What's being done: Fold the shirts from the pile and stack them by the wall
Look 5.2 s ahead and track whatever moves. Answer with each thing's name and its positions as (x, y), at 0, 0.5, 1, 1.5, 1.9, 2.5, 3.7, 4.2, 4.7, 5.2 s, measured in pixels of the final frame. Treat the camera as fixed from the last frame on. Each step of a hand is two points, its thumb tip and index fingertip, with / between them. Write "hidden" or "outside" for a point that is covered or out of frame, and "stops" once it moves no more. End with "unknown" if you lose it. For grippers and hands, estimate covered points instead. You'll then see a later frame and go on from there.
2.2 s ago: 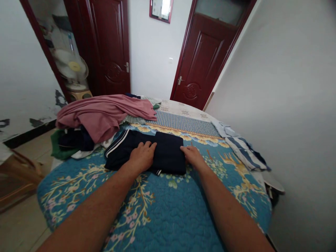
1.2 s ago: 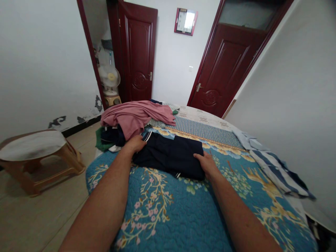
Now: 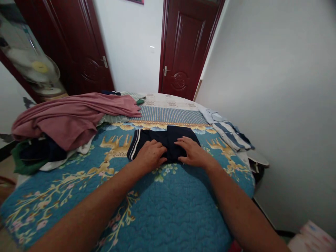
left hand: (165, 159)/(166, 153) (174, 157)/(171, 157) (177, 157)/(176, 154) (170, 153)/(174, 153) (160, 154)/(166, 157) (175, 148)/(178, 140) (180, 161)/(172, 140) (181, 156)/(172, 140) (180, 135)/(171, 129) (173, 151)/(169, 139)
right hand: (180, 157)/(175, 144) (180, 155)/(174, 144) (191, 134)/(188, 136) (184, 141)/(183, 142) (181, 154)/(178, 152) (180, 156)/(180, 158) (180, 129)/(185, 129) (187, 146)/(193, 138) stops

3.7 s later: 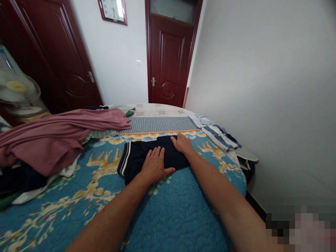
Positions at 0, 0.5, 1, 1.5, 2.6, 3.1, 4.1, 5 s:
navy polo shirt with white-striped collar: (154, 154) (154, 154) (154, 155) (156, 155) (156, 155) (135, 165) (137, 160) (140, 164)
left hand: (174, 169)/(165, 149) (175, 165)/(164, 149) (172, 143)/(163, 139) (166, 161)/(162, 149) (129, 159)/(125, 167) (121, 151)/(126, 160) (134, 155)/(133, 148) (135, 158)/(133, 150)
right hand: (172, 137)/(177, 136) (180, 153)/(184, 145) (180, 153)/(184, 145) (181, 153)/(185, 145) (171, 138)/(173, 139) (132, 150)/(132, 152) (135, 164)/(141, 151) (143, 150)/(147, 143)

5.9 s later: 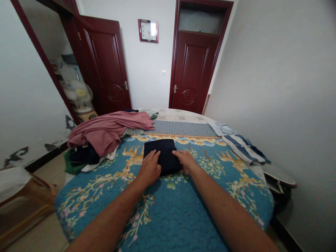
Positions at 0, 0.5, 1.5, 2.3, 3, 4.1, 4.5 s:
navy polo shirt with white-striped collar: (163, 156) (162, 153) (178, 156) stops
left hand: (157, 164)/(159, 152) (147, 156)/(149, 148) (163, 147)/(162, 144) (166, 160)/(163, 163) (167, 156)/(160, 161) (164, 154)/(162, 159) (167, 151)/(167, 150)
right hand: (172, 152)/(171, 152) (168, 144)/(168, 142) (193, 150)/(192, 148) (192, 153)/(192, 155) (194, 153)/(194, 154) stops

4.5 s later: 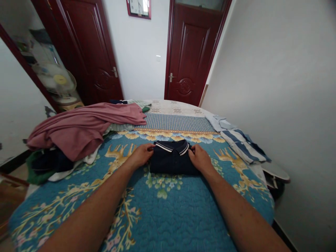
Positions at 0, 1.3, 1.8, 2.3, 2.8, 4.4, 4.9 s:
navy polo shirt with white-striped collar: (172, 158) (173, 157) (172, 157) (173, 157) (172, 157) (220, 110) (221, 120)
left hand: (159, 152)/(159, 151) (157, 147)/(152, 152) (170, 161)/(167, 147) (146, 146)/(147, 142) (156, 151)/(156, 148) (155, 150)/(154, 148) (153, 152)/(152, 151)
right hand: (191, 150)/(191, 150) (193, 148)/(193, 149) (178, 156)/(180, 145) (195, 149)/(194, 147) (191, 151)/(190, 149) (231, 110)/(233, 108) (222, 121)/(225, 120)

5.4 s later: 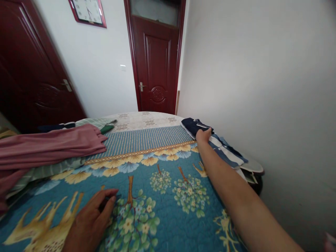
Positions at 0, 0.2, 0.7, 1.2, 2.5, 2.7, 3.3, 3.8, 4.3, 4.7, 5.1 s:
pink shirt: (37, 150) (37, 150) (37, 150) (37, 150) outside outside (91, 197) (94, 202) (138, 210) (143, 207) (141, 207)
left hand: (116, 197)/(118, 193) (116, 196)/(119, 191) (100, 197)/(105, 185) outside outside outside (92, 211)/(86, 219) (55, 207)/(68, 203) outside (121, 218)/(129, 207) (102, 208)/(110, 200)
right hand: (198, 131)/(204, 125) (191, 141)/(193, 133) (185, 157)/(190, 154) unknown

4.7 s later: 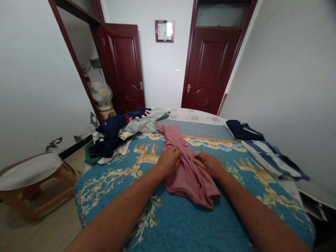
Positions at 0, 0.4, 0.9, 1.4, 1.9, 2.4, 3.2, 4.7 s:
pink shirt: (186, 167) (184, 166) (183, 147) (182, 148) (186, 147) (177, 150) (176, 155) (195, 137)
left hand: (179, 160)/(182, 157) (167, 153)/(171, 151) (149, 142)/(151, 138) (142, 140)/(142, 134) (192, 163)/(193, 151) (193, 169)/(192, 171) (187, 163)/(181, 162) (159, 101)/(158, 100)
right hand: (195, 161)/(194, 160) (202, 155)/(198, 156) (225, 145)/(225, 144) unknown

